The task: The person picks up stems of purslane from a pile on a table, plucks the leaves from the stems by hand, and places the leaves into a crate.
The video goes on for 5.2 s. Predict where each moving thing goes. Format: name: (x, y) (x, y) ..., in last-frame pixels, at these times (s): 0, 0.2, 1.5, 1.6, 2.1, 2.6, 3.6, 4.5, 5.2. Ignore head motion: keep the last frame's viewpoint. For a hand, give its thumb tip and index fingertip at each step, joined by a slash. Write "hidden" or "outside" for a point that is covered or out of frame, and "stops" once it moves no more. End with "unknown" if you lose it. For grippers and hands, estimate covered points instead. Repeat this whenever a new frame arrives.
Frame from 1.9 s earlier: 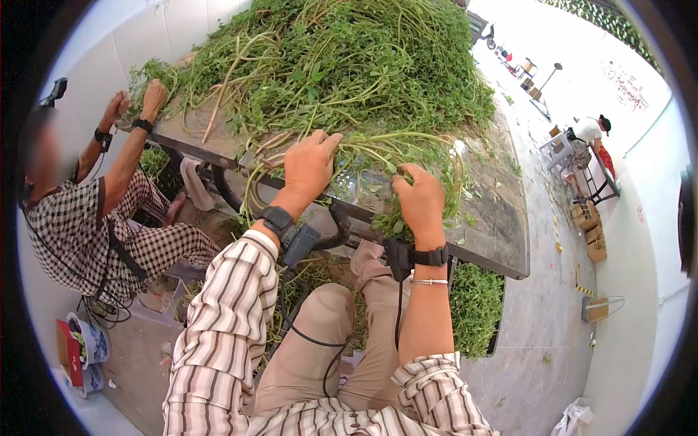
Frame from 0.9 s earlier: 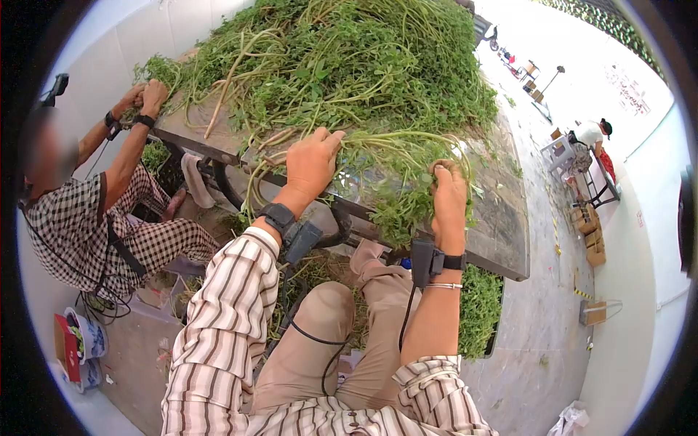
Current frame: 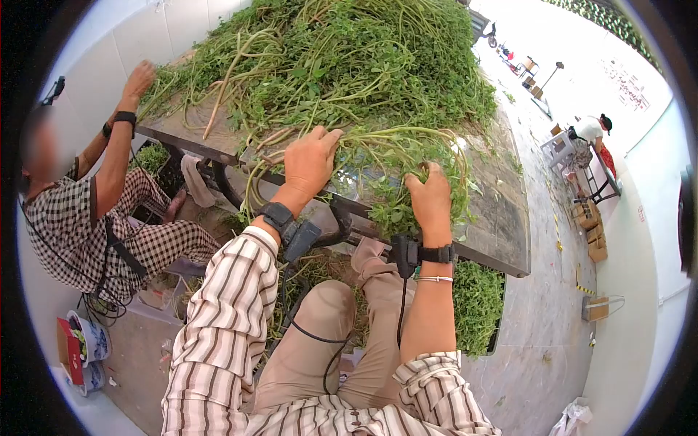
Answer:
right hand: (408, 176)/(423, 166) (412, 173)/(423, 164) (419, 182)/(428, 172) (421, 181)/(428, 171) (421, 178)/(422, 167) (421, 173)/(422, 167) (427, 173)/(427, 165) (420, 159)/(420, 145) (414, 165)/(416, 159)

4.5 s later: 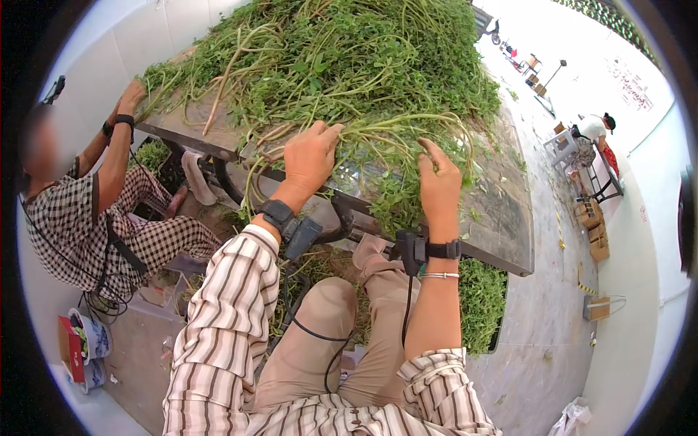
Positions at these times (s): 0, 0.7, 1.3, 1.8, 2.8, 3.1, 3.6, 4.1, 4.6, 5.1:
long purslane stem bunch: (368, 137) (367, 141) (366, 140) (365, 141) (374, 137) (368, 138) (368, 141) (357, 139) (331, 136) (328, 133)
handful of purslane leaves: hidden hidden hidden hidden (506, 239) (532, 315) hidden hidden hidden hidden
left hand: (335, 140)/(339, 129) (336, 140)/(341, 129) (335, 140)/(339, 129) (335, 140)/(339, 130) (332, 138)/(338, 123) (324, 134)/(324, 121) (325, 132)/(324, 119) (318, 131)/(316, 117) (302, 126)/(295, 113) (300, 125)/(295, 110)
right hand: (423, 155)/(423, 141) (417, 161)/(419, 155) (399, 163)/(402, 157) (388, 170)/(396, 173) (531, 217)/(523, 208) (553, 302)/(549, 297) (519, 316)/(526, 314) (454, 343)/(456, 339) (434, 338)/(443, 334) (434, 342)/(435, 346)

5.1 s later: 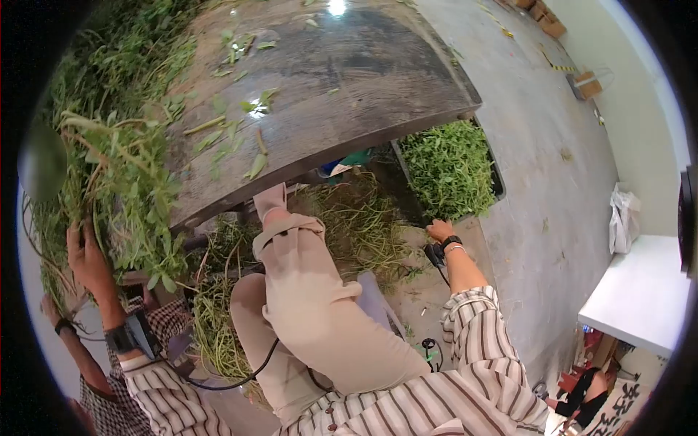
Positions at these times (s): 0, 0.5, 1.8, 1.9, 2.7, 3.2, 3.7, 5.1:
long purslane stem bunch: (109, 185) (111, 177) (80, 193) (81, 191) (62, 218) (67, 215) (70, 220) (92, 182)
black crate of leaves: (448, 171) (441, 171) (423, 219) stops

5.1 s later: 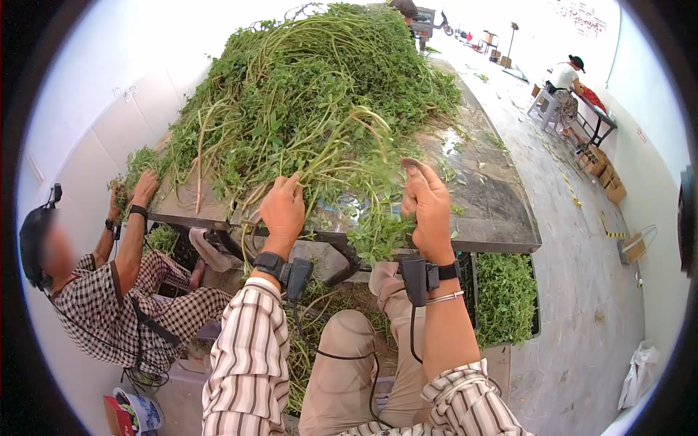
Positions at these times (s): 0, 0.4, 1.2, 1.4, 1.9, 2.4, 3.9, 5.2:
long purslane stem bunch: (333, 170) (330, 168) (327, 164) (321, 162) (315, 172) (317, 178) (334, 183) (321, 185)
handful of purslane leaves: hidden hidden hidden hidden hidden hidden (415, 200) (400, 201)
right hand: (416, 167)/(405, 163) (405, 164)/(393, 153) (360, 137)/(380, 113) (372, 128)/(380, 111) (348, 235)/(328, 204) (317, 220)/(305, 209) (421, 183)/(410, 187) (416, 171)/(408, 170)

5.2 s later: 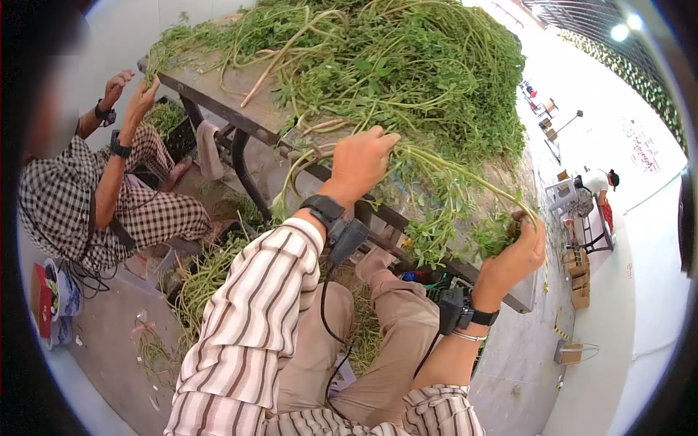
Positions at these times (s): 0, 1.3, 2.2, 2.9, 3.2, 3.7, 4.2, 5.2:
long purslane stem bunch: (425, 169) (422, 168) (417, 145) (413, 142) (416, 155) (402, 152) (409, 153) (409, 158)
handful of purslane leaves: (496, 234) (462, 244) (445, 238) (455, 234) (510, 285) (516, 348) hidden hidden
left hand: (388, 146)/(397, 136) (384, 147)/(392, 137) (384, 147)/(387, 135) (384, 148)/(387, 136) (381, 145)/(384, 132) (372, 140)/(373, 127) (383, 147)/(383, 132) (380, 147)/(381, 129)
right hand: (527, 223)/(517, 215) (491, 214)/(490, 205) (464, 203)/(460, 193) (478, 208)/(469, 208) (542, 255)/(536, 256) (533, 339)/(533, 340) (542, 304)/(536, 296) (411, 223)/(401, 215)

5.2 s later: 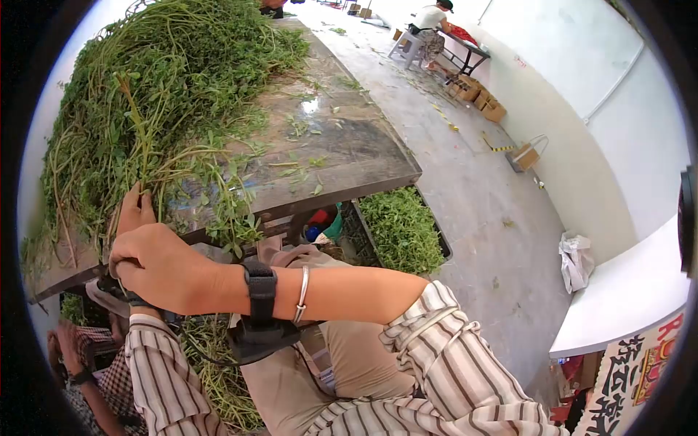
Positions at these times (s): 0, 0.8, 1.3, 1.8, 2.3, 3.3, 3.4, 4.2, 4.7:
long purslane stem bunch: (174, 174) (159, 176) (162, 176) (155, 175) (153, 177) (157, 176) stops
small purslane sprig: hidden hidden hidden hidden hidden hidden hidden (214, 140) (282, 130)
right hand: (125, 273)/(126, 269) (214, 168)/(214, 168) (204, 153)/(208, 151) (193, 155)/(193, 151) (193, 146)/(194, 149) (192, 165)/(190, 151) (194, 164)/(193, 153) (209, 122)/(212, 126) (283, 103)/(277, 107)

